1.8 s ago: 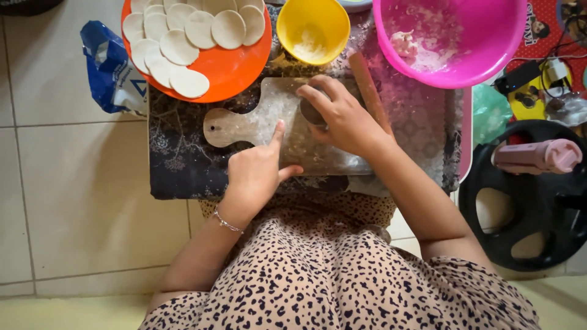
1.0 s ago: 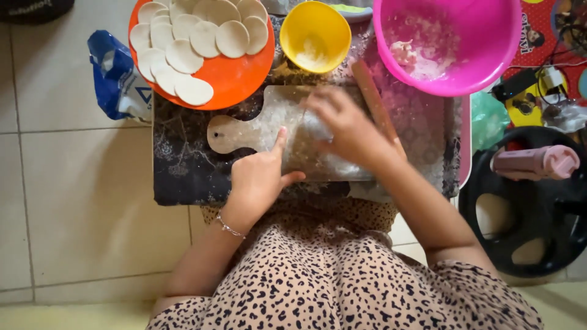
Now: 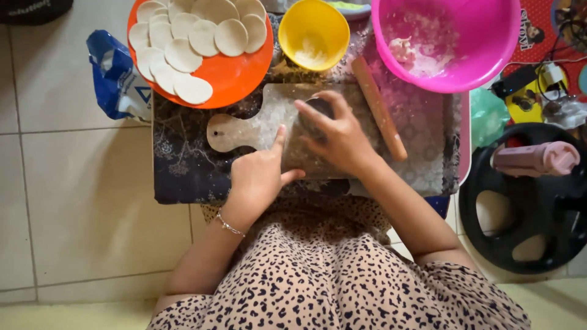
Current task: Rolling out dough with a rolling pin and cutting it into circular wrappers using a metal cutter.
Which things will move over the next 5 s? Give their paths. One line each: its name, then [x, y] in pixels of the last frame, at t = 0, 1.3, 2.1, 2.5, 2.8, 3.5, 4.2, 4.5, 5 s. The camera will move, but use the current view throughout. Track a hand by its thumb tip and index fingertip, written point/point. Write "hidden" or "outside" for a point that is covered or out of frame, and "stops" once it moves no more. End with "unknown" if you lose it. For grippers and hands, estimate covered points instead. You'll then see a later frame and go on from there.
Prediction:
round metal cutter: [316, 116] [358, 55] [369, 53] stops
small white dough ball: hidden [281, 165] [338, 104] [338, 107] hidden hidden [345, 111] [344, 122] [354, 110]
left hand: [304, 177]/[281, 127] [297, 165]/[291, 141] [334, 102]/[324, 73] [299, 72]/[290, 71] [299, 68]/[291, 75] [288, 68]/[290, 87] [276, 63]/[284, 88] stops
right hand: [302, 138]/[296, 105] [345, 85]/[353, 60] [340, 101]/[329, 94] [328, 95]/[328, 106] [365, 79]/[352, 124] [327, 97]/[325, 99] [323, 106]/[335, 124] [356, 83]/[332, 125] [372, 78]/[353, 125]

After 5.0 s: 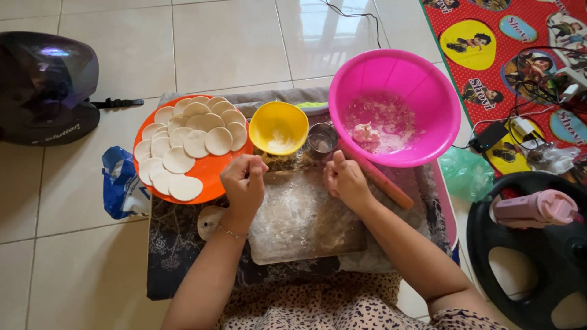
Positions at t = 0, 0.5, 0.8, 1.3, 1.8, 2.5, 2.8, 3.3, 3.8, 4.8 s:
small white dough ball: [334, 178] [321, 186] [320, 183] [318, 178] [320, 179] [323, 181] hidden hidden hidden hidden
right hand: [342, 150]/[336, 191] [309, 197]/[311, 186] [305, 175]/[312, 188] [302, 186]/[303, 177] [301, 188]/[319, 189] [308, 185]/[316, 177] [314, 173]/[311, 175] [329, 170]/[333, 195] [318, 166]/[313, 179] [337, 157]/[334, 193]

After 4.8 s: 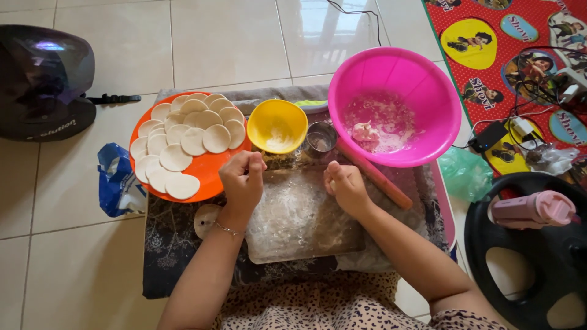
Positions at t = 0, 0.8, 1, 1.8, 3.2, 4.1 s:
right hand: [336, 157]/[333, 193] [339, 153]/[336, 191] [332, 154]/[328, 181] [333, 155]/[335, 192] [321, 162]/[314, 177] [328, 159]/[318, 176]

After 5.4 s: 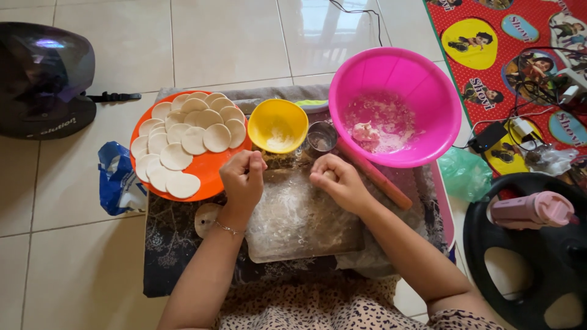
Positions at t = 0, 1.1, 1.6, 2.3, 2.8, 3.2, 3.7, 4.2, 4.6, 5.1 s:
right hand: [312, 182]/[318, 183] [312, 179]/[318, 172] [312, 174]/[323, 178] [314, 176]/[318, 182] [334, 165]/[343, 190] [319, 171]/[314, 171] [323, 169]/[313, 151] [357, 146]/[346, 185] [313, 183]/[316, 181] [317, 166]/[321, 183]

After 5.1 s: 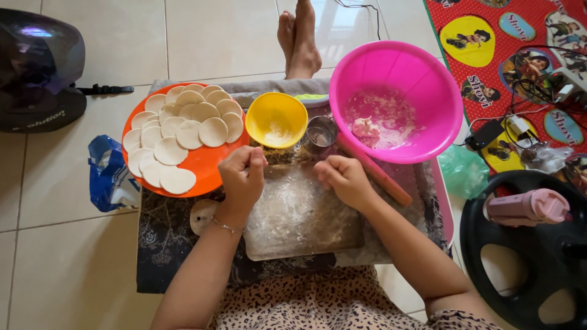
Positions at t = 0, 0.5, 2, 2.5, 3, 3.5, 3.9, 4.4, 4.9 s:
left hand: [258, 146]/[265, 167] [258, 147]/[264, 167] [265, 143]/[265, 146] [262, 146]/[268, 154] stops
right hand: [318, 165]/[321, 182] [316, 163]/[327, 188] [318, 175]/[318, 182] [330, 153]/[335, 185] [322, 160]/[320, 183] [327, 153]/[324, 175] [331, 149]/[331, 180] [316, 173]/[310, 166] [343, 145]/[340, 185]

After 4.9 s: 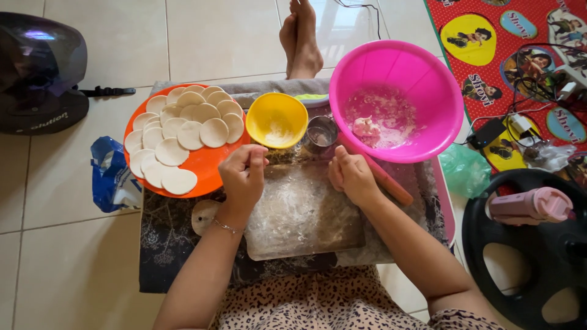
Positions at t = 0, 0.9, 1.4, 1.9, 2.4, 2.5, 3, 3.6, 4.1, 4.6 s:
right hand: [343, 144]/[341, 183] [343, 144]/[340, 183] [319, 171]/[317, 173] [341, 146]/[339, 186] [338, 148]/[329, 177] [339, 149]/[332, 181] [332, 151]/[327, 178] [343, 143]/[341, 185] [326, 156]/[318, 165] [342, 144]/[342, 181]

